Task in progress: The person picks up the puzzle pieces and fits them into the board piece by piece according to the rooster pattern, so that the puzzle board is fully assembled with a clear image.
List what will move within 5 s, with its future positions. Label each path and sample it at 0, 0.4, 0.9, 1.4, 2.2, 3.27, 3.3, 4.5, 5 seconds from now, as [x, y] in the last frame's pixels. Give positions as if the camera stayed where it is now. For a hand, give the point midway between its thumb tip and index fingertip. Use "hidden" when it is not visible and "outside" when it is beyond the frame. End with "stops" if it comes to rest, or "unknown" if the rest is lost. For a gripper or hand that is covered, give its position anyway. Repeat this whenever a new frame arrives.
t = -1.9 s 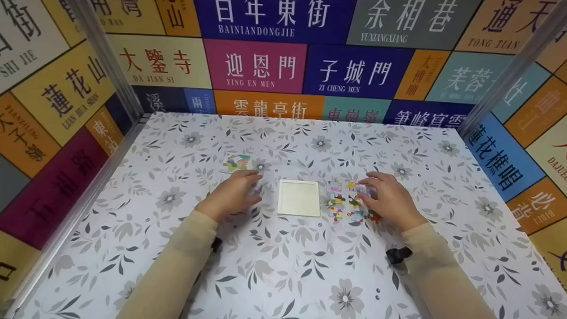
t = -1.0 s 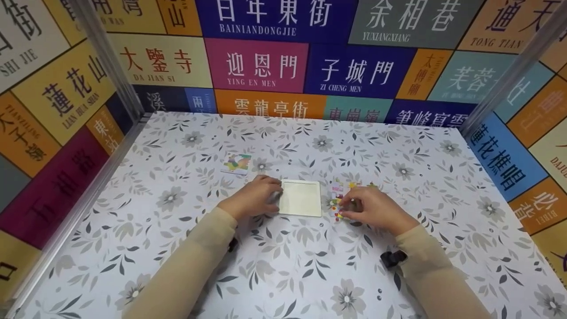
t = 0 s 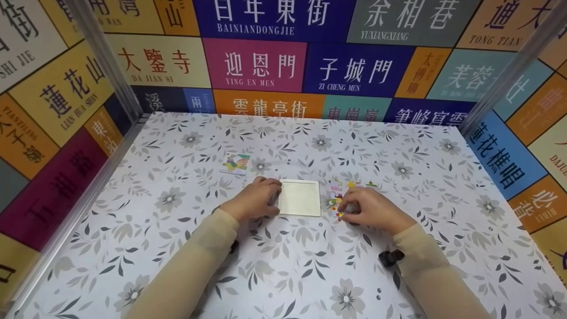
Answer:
red and yellow puzzle piece: [339, 214] [339, 215] [337, 212] [334, 209] [321, 201] [299, 195] [298, 194] [288, 188] [287, 187]
right hand: [346, 210] [346, 210] [344, 208] [342, 204] [330, 196] [308, 191] [307, 191] [296, 186] [295, 185]

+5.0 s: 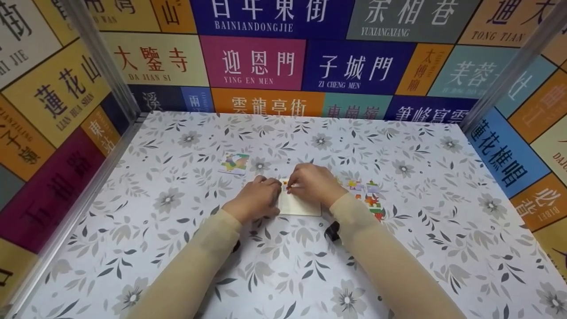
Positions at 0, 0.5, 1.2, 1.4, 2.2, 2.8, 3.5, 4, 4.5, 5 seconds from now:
right hand: [295, 185] [302, 186] [317, 190] [319, 190] [342, 190] [352, 198] [362, 208] [364, 212] [365, 211] [361, 208]

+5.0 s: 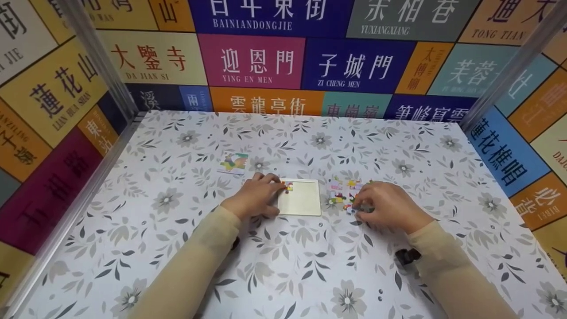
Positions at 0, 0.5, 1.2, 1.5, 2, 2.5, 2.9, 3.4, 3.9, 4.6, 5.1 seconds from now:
light blue multicolored puzzle piece: [350, 207] [341, 201] [327, 194] [318, 192] [311, 191] [304, 190] [300, 188] stops
right hand: [361, 207] [352, 201] [338, 191] [330, 190] [322, 190] [315, 189] [310, 188] [307, 186] [305, 186] [310, 186] [323, 187]

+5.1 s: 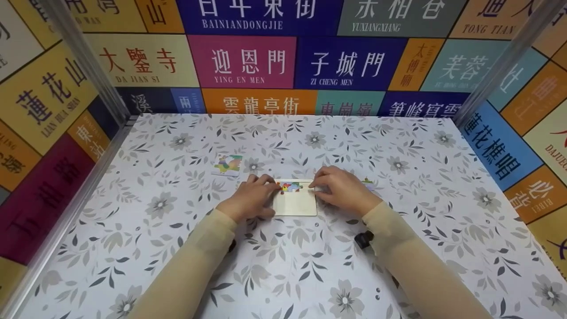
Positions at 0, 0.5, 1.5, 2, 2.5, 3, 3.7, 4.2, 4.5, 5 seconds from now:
green and orange puzzle piece: [373, 212] [373, 212] [373, 212] [373, 212] [373, 212] [374, 215] [372, 213] [363, 207] [355, 204] [347, 198]
right hand: [318, 187] [332, 188] [356, 192] [369, 198] [374, 208] [379, 210] [378, 210] [371, 204] [364, 201] [355, 194]

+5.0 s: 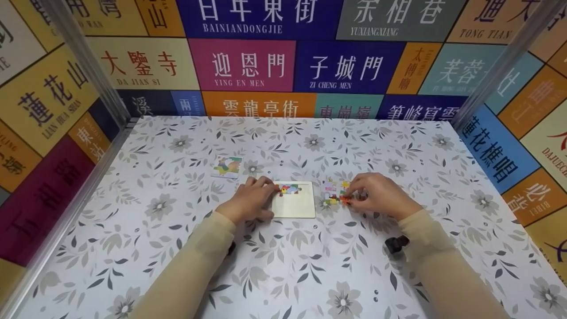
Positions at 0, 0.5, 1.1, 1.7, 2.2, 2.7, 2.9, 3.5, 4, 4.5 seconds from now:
green and orange puzzle piece: [346, 200] [333, 196] [321, 192] [308, 190] [304, 189] stops
right hand: [354, 196] [341, 193] [329, 189] [316, 188] [312, 188] [311, 189] [311, 189] [322, 185] [331, 191] [338, 197]

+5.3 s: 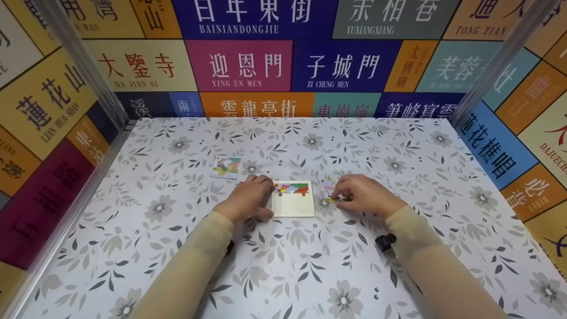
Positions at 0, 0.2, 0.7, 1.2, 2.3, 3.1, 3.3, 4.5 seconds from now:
green, yellow and purple puzzle piece: [332, 199] [331, 199] [330, 200] [324, 201] [292, 199] [283, 199] stops
right hand: [340, 198] [338, 198] [337, 198] [333, 197] [300, 196] [291, 196] stops

